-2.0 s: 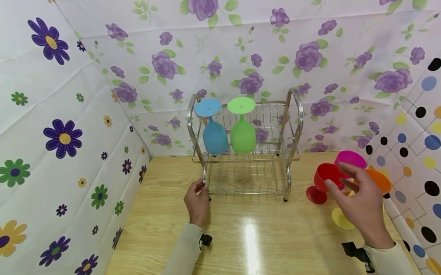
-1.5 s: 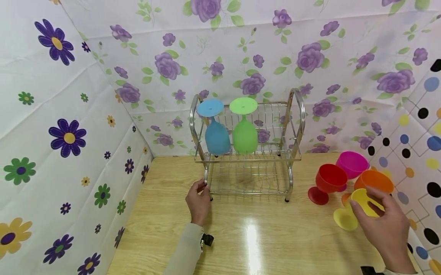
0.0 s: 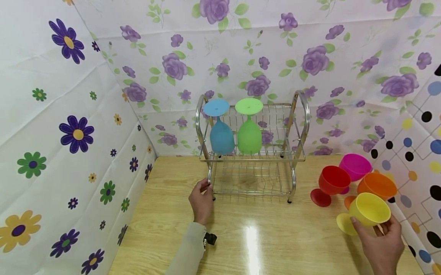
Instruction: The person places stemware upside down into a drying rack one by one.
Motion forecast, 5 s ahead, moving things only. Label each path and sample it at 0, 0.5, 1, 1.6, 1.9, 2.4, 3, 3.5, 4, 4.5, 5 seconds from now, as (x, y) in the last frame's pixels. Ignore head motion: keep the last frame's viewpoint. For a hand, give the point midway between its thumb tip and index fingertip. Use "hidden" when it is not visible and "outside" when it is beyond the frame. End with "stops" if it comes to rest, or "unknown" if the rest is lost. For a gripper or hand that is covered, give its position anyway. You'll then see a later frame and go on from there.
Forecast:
yellow plastic goblet: (364, 212) (363, 208) (355, 204) (336, 198) (313, 203) (294, 205) (279, 212) (269, 214) (269, 208) (268, 199) (271, 197)
left hand: (209, 180) (206, 180) (204, 182) (212, 186) (224, 193) (234, 197) (249, 203) (253, 206) (251, 204) (246, 201) (246, 201)
right hand: (366, 210) (363, 207) (356, 203) (333, 201) (311, 205) (291, 206) (270, 212) (261, 215) (261, 212) (273, 205) (284, 204)

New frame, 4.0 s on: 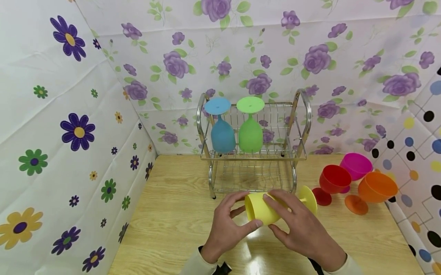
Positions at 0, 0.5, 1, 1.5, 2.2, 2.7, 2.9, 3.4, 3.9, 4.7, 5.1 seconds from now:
yellow plastic goblet: (271, 207) (272, 200) (273, 198) (282, 201) (290, 192) (293, 180) (294, 174) (292, 156) (291, 143) (283, 126) (281, 124)
left hand: (252, 202) (247, 200) (247, 200) (253, 203) (246, 199) (233, 193) (226, 189) (214, 180) (209, 179) stops
right hand: (262, 211) (274, 204) (285, 202) (285, 199) (290, 191) (293, 179) (293, 174) (291, 154) (289, 140) (280, 124) (278, 124)

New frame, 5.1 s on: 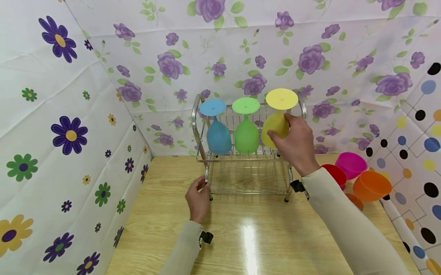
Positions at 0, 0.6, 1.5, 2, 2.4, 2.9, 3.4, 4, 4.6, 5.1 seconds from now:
red plastic goblet: (335, 176) (335, 176) (335, 176) (335, 176) (335, 176) (335, 176) (323, 182) (320, 183) (323, 189) (313, 194)
right hand: (273, 124) (270, 128) (305, 145) (331, 171) (336, 179) (333, 179) (330, 177) (326, 178) (327, 180) (321, 184)

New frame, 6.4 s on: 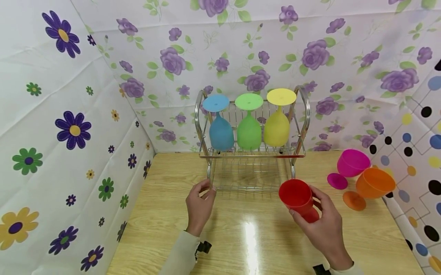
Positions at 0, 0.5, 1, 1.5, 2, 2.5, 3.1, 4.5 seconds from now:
red plastic goblet: (298, 199) (292, 203) (282, 205) (272, 211) (270, 214) (273, 208) (274, 204) (265, 197)
left hand: (211, 183) (227, 190) (245, 195) (255, 202) (257, 205) (251, 202) (247, 203) (215, 191)
right hand: (296, 197) (288, 200) (277, 203) (259, 210) (257, 216) (271, 210) (285, 204) (265, 195)

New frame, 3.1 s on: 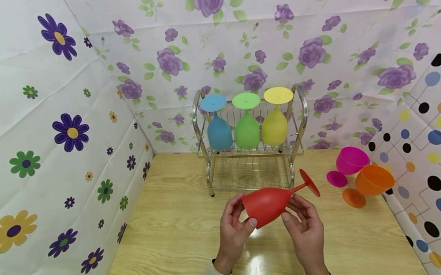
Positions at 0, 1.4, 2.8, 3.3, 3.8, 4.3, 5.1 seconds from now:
red plastic goblet: (273, 202) (264, 196) (238, 178) (233, 170) (228, 171) stops
left hand: (246, 202) (214, 191) (207, 175) stops
right hand: (284, 202) (264, 194) (236, 176) (230, 169) (225, 170) (228, 169) (252, 180)

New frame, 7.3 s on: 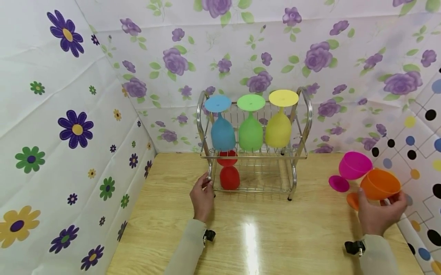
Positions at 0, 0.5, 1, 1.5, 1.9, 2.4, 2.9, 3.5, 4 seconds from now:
orange plastic goblet: (376, 187) (376, 190) (372, 196) (358, 195) (337, 194) (302, 201) (279, 208) (272, 212) (270, 207)
left hand: (209, 176) (209, 176) (207, 176) (209, 182) (218, 185) (231, 191) (246, 199) (254, 206) (249, 202)
right hand: (374, 186) (374, 189) (370, 195) (355, 193) (333, 195) (299, 202) (273, 207) (263, 214) (269, 212)

